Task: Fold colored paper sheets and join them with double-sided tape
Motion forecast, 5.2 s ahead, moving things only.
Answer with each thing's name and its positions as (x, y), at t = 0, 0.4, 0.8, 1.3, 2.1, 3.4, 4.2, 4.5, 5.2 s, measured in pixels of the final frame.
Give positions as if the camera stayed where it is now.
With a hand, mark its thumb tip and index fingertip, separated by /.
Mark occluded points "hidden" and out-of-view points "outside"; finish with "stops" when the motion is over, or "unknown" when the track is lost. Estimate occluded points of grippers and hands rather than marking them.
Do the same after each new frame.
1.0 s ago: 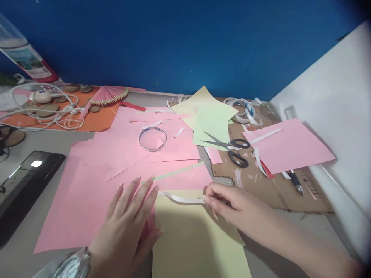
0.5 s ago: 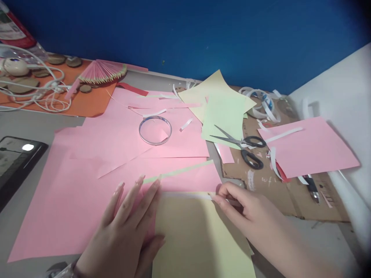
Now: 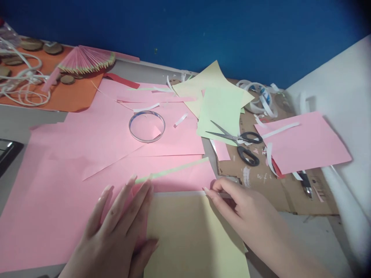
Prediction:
white double-sided tape strip: (179, 194) (178, 194) (178, 193) (182, 193) (176, 194) (185, 192) (190, 193) (190, 193) (206, 195)
left hand: (154, 234)/(157, 192) (151, 232)/(155, 191) (151, 231)/(158, 191) (151, 230)/(157, 190) (165, 253)/(178, 206) (181, 249)/(200, 209) (183, 252)/(191, 195) (187, 253)/(192, 195) (202, 252)/(209, 196)
right hand: (211, 191)/(219, 201) (211, 191)/(217, 199) (213, 191)/(217, 200) (219, 191)/(227, 207) (212, 193)/(215, 203) (210, 192)/(213, 202) (209, 192)/(211, 201) (210, 191)/(213, 200) (224, 191)/(231, 212)

